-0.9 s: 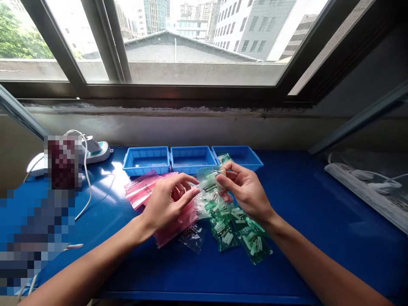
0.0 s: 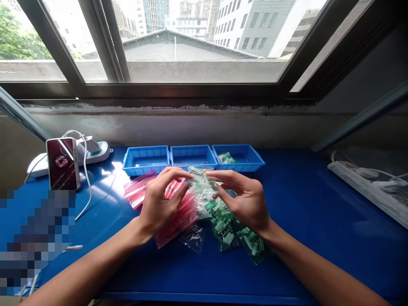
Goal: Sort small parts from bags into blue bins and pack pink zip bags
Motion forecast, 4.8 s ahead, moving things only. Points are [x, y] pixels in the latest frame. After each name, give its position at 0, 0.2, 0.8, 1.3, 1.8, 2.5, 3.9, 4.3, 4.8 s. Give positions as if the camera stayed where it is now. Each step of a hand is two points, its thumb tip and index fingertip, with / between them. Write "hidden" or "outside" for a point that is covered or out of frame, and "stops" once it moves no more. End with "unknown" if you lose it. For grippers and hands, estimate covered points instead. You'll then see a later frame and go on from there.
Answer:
green bag of small parts: [201, 183] [201, 184] [202, 186] [200, 181] [203, 184] [234, 159] stops
green bag of small parts: hidden hidden hidden hidden hidden [237, 212] [201, 183] stops
left hand: [189, 183]/[193, 179] [186, 182]/[192, 175] [196, 184]/[192, 193] [188, 182]/[194, 176] [195, 176]/[191, 189] [186, 188]/[191, 193] [195, 185]/[188, 196] [195, 185]/[190, 192] [187, 185]/[193, 183]
right hand: [212, 185]/[204, 174] [211, 186]/[204, 177] [205, 188]/[212, 198] [211, 187]/[203, 176] [208, 186]/[216, 199] [232, 187]/[232, 188] [210, 191]/[217, 191] [205, 187]/[208, 190] [212, 186]/[205, 177]

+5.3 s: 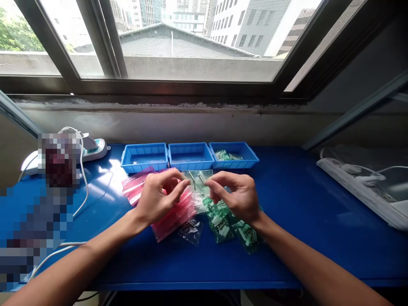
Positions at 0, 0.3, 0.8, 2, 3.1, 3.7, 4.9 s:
green bag of small parts: [198, 183] [198, 182] [197, 179] [227, 155] stops
green bag of small parts: hidden hidden hidden [230, 194] [230, 194] [230, 194] [202, 183]
left hand: [191, 182]/[188, 190] [193, 181]/[185, 194] [182, 180]/[193, 172] [186, 181]/[190, 191] [188, 185]/[191, 195] [189, 185]/[192, 196] [193, 183]/[191, 191]
right hand: [203, 184]/[205, 190] [202, 182]/[208, 191] [208, 181]/[202, 171] [221, 169]/[224, 176] [218, 184]/[214, 180] [224, 181]/[227, 183] [207, 178]/[206, 169]

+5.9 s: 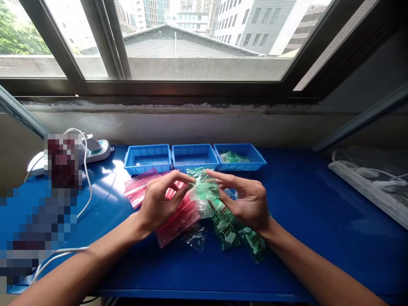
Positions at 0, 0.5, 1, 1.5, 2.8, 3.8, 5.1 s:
green bag of small parts: [203, 184] [203, 186] [203, 183] [201, 183] [234, 157] stops
green bag of small parts: [241, 215] [241, 215] [241, 215] [241, 215] [241, 215] [202, 185] [203, 188]
left hand: [189, 185]/[193, 183] [196, 183]/[189, 192] [195, 184]/[191, 190] [187, 182]/[194, 177] [193, 186]/[195, 192] [194, 184]/[192, 189] [196, 185]/[187, 197]
right hand: [213, 188]/[203, 173] [207, 189]/[214, 204] [206, 188]/[203, 187] [214, 185]/[203, 176] [233, 211]/[237, 208] [204, 187]/[208, 185] [208, 187]/[213, 200]

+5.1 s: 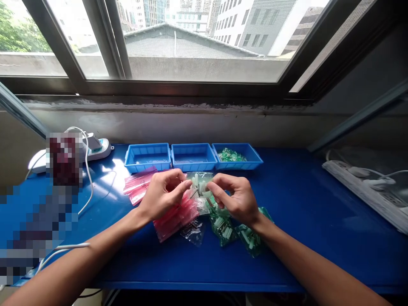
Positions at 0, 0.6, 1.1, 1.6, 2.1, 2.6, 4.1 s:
green bag of small parts: [201, 185] [201, 180] [201, 181] [234, 148] [233, 156] stops
green bag of small parts: [260, 219] [260, 219] [260, 219] [260, 219] [260, 219] [260, 219] [197, 176]
left hand: [195, 182]/[186, 194] [190, 181]/[191, 181] [187, 179]/[188, 183] [187, 176]/[189, 188] [190, 180]/[191, 193] [192, 182]/[193, 194] [186, 179]/[191, 177]
right hand: [206, 184]/[210, 197] [206, 182]/[199, 178] [206, 187]/[200, 186] [233, 152]/[228, 158] [239, 207]/[242, 203] [251, 215]/[269, 212] [204, 182]/[200, 171]

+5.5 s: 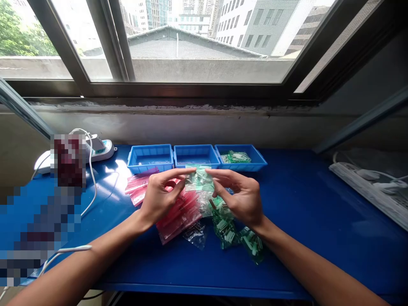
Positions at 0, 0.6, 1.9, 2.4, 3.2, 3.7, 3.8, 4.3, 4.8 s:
green bag of small parts: [201, 179] [201, 180] [237, 157] stops
green bag of small parts: [228, 234] [228, 234] [228, 233] [225, 205] [203, 186] [202, 181] [202, 179] [203, 182] [203, 184]
left hand: [187, 179]/[197, 173] [188, 179]/[195, 178] [192, 178]/[193, 193] [194, 183]/[197, 195] [196, 180]/[193, 190] [192, 181]/[196, 176] [191, 181]/[196, 175] [192, 183]/[196, 174] [200, 181]/[191, 194]
right hand: [209, 181]/[203, 171] [209, 182]/[204, 176] [222, 237]/[214, 222] [214, 213]/[226, 209] [203, 188]/[211, 190] [206, 185]/[208, 181] [207, 185]/[208, 179] [208, 189]/[207, 177] [205, 186]/[214, 195]

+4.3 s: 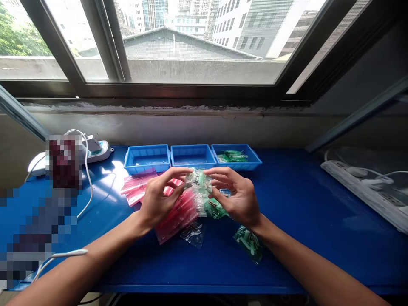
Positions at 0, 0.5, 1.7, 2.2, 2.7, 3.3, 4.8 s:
green bag of small parts: [200, 182] [199, 184] [198, 188] [232, 156] stops
green bag of small parts: [250, 243] [250, 243] [250, 243] [250, 243] [250, 243] [222, 206] [197, 180]
left hand: [189, 183]/[193, 174] [197, 181]/[188, 193] [189, 179]/[185, 194] [187, 175]/[190, 186] [189, 179]/[191, 194] [196, 189]/[197, 197] [182, 181]/[190, 174]
right hand: [204, 188]/[204, 176] [201, 185]/[211, 194] [199, 191]/[208, 201] [224, 157]/[219, 161] [252, 246]/[246, 223] [215, 217]/[226, 205] [204, 187]/[198, 174]

